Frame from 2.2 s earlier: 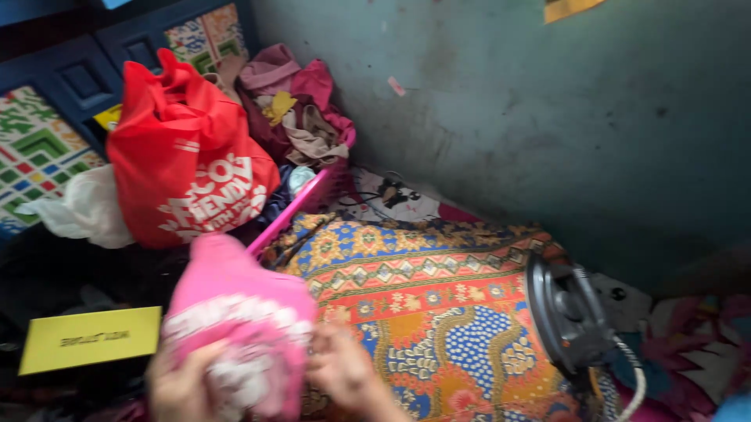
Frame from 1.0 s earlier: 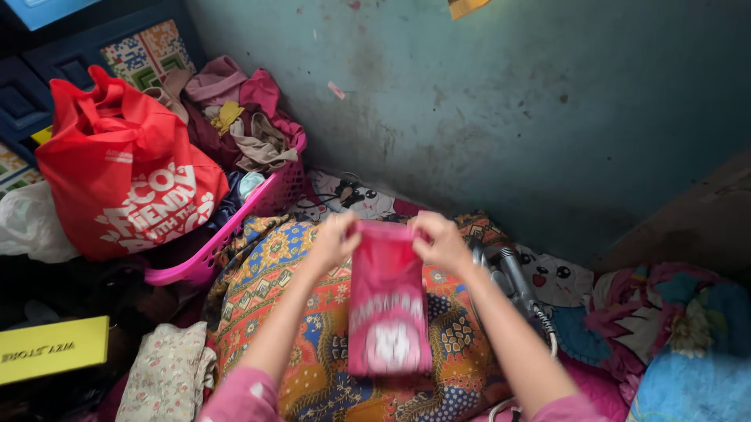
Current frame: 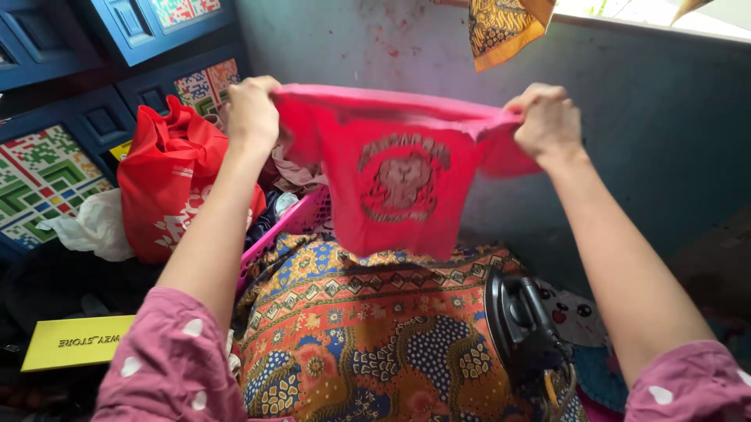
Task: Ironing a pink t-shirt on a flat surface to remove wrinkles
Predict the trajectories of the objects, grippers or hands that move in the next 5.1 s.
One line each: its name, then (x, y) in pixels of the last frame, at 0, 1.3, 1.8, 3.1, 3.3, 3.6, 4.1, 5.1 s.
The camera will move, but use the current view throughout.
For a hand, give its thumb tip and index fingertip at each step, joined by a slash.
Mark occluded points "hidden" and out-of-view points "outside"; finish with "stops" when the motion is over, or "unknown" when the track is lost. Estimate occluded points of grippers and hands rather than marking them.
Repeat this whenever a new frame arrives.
pink t-shirt with lion print: (401, 173) (385, 348) (379, 343) stops
dark grey electric iron: (523, 322) (523, 322) (523, 325) (423, 328) (429, 352) (468, 378) (437, 312) (409, 351)
left hand: (261, 94)/(278, 83) outside (355, 334)/(351, 315) (320, 328)/(308, 312) (321, 329)/(309, 311) (320, 329)/(308, 311) (323, 333)/(311, 311) (298, 336)/(299, 335)
right hand: (520, 120)/(507, 114) outside/(501, 412) (522, 301)/(539, 292) (409, 296)/(440, 304) (419, 322)/(445, 329) (460, 343)/(485, 347) (429, 275)/(450, 284) (397, 327)/(418, 332)

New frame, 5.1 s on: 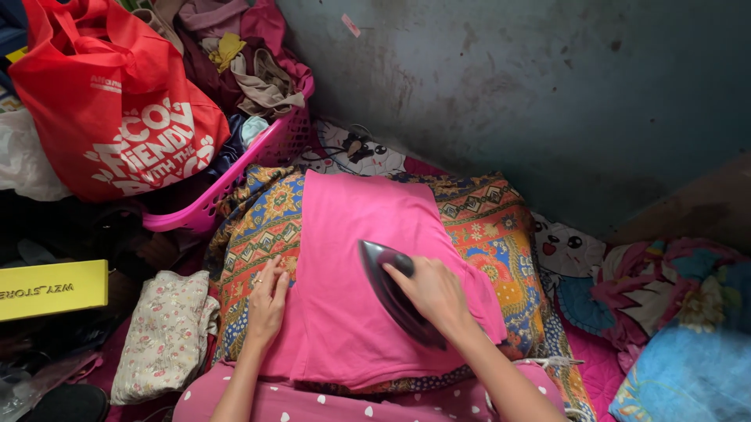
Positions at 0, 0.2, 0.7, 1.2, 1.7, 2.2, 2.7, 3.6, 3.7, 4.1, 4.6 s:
dark grey electric iron: (401, 291) (370, 258) (389, 313) (369, 321) (346, 331) (372, 311) (359, 325) (339, 360) (350, 358) (456, 317) (442, 341)
left hand: (284, 275)/(286, 274) (288, 277)/(289, 283) (288, 278)/(284, 287) (284, 301)/(272, 296) (270, 291)/(263, 297) (268, 291)/(264, 302) (264, 308)/(260, 310) (265, 307)/(264, 313) (265, 307)/(263, 311) (263, 308)/(257, 312) (336, 281)/(328, 264)
right hand: (388, 266)/(410, 268) (352, 231)/(379, 236) (374, 315)/(403, 307) (349, 320)/(381, 310) (323, 354)/(354, 339) (349, 306)/(381, 300) (340, 334)/(374, 330) (320, 401)/(352, 375) (330, 391)/(362, 370) (445, 293)/(468, 301) (439, 317)/(451, 334)

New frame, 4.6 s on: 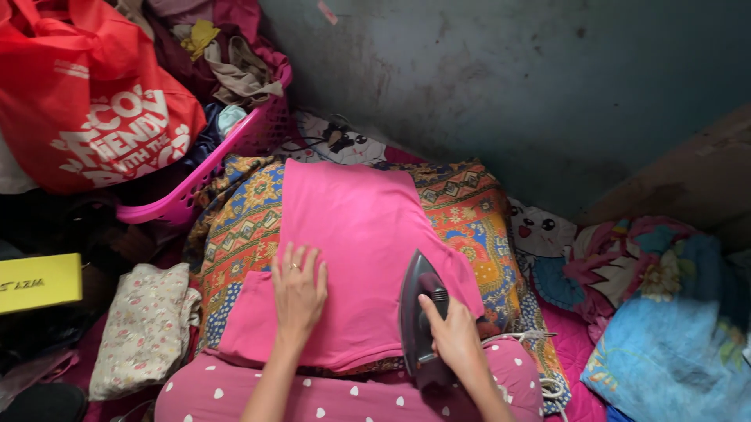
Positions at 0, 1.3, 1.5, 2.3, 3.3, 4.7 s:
dark grey electric iron: (427, 319) (437, 299) (437, 299) (468, 262) (417, 267) (482, 231)
right hand: (423, 296)/(436, 312) (471, 275)/(482, 276) (491, 261)/(502, 259) (475, 240)/(490, 227) (409, 237)/(422, 240) (474, 199)/(501, 198)

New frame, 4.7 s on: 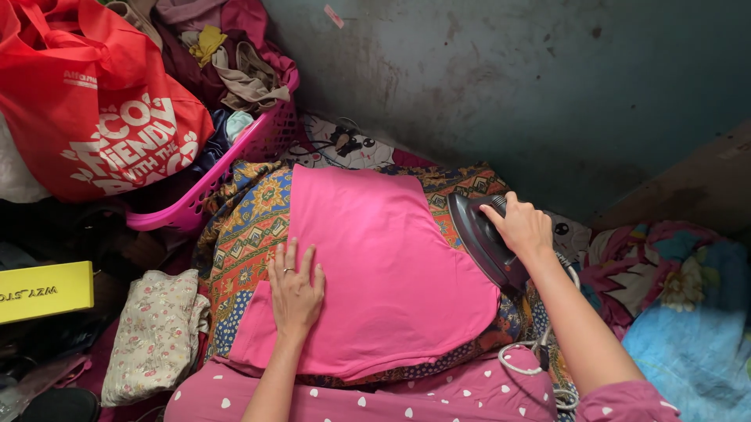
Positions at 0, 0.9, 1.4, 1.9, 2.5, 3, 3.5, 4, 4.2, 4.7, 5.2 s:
pink t-shirt with lion print: (366, 275) (368, 279) (372, 302) (357, 300) stops
dark grey electric iron: (489, 240) (497, 243) (497, 243) (490, 240) (381, 320) (357, 288) (380, 324) (398, 243) (398, 249) (417, 234) (419, 279)
left hand: (319, 267)/(310, 245) (280, 286)/(269, 296) (297, 365)/(279, 366) (288, 245)/(280, 240) (293, 245)/(296, 250) stops
right hand: (481, 208)/(509, 207) (453, 282)/(468, 289) (468, 351)/(481, 339) (490, 218)/(509, 220) (378, 324)/(405, 304) (342, 288)/(385, 278) (372, 338)/(409, 322) (382, 220)/(420, 226) (383, 227)/(420, 234) (401, 201)/(434, 212) (405, 260)/(440, 266)

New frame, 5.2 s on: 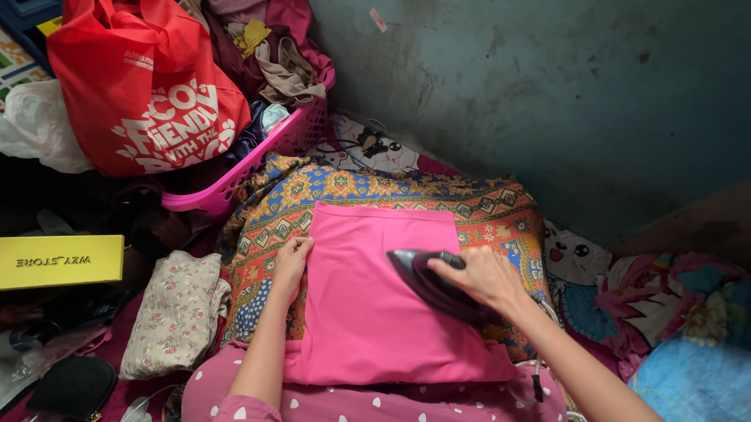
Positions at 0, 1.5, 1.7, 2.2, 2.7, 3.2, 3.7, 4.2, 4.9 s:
pink t-shirt with lion print: (385, 298) (385, 298) (385, 298) (385, 298) (385, 298) (385, 298) (385, 298) (392, 300) (508, 102)
dark grey electric iron: (444, 285) (374, 251) (367, 278) (365, 328) (422, 263) (448, 295) (516, 260) (522, 261) (522, 261)
left hand: (310, 238)/(315, 243) (315, 209)/(307, 206) (314, 210)/(307, 208) (315, 218)/(307, 211) (319, 226)/(309, 221) (318, 225)/(308, 218) (321, 218)/(308, 214) (325, 200)/(320, 199) (278, 119)/(278, 105)
right hand: (431, 264)/(465, 274) (353, 238)/(392, 241) (352, 270)/(396, 264) (349, 351)/(391, 337) (408, 236)/(442, 246) (434, 267)/(467, 275) (509, 226)/(533, 239) (434, 228)/(459, 214) (576, 116)/(565, 129)

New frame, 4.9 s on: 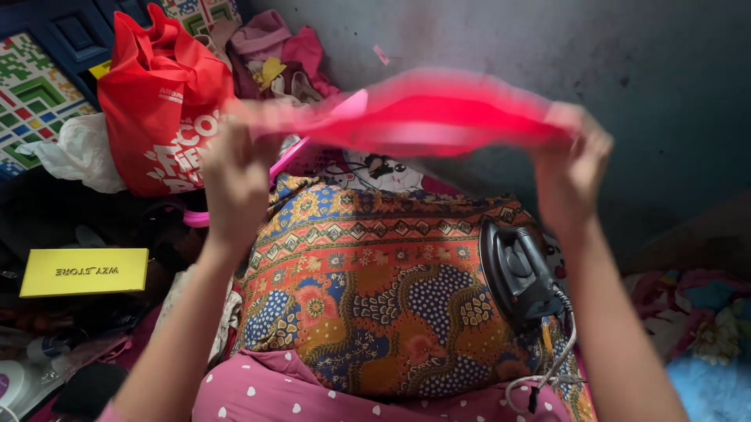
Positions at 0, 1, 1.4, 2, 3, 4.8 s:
pink t-shirt with lion print: (422, 117) (396, 293) (393, 313) stops
left hand: (274, 141)/(273, 129) (288, 407)/(303, 392) (325, 415)/(330, 390) (367, 259)/(361, 238) (385, 275)/(380, 244) unknown
right hand: (545, 130)/(537, 143) (509, 363)/(502, 364) outside/(478, 403) (418, 250)/(425, 230) (403, 267)/(399, 244) unknown

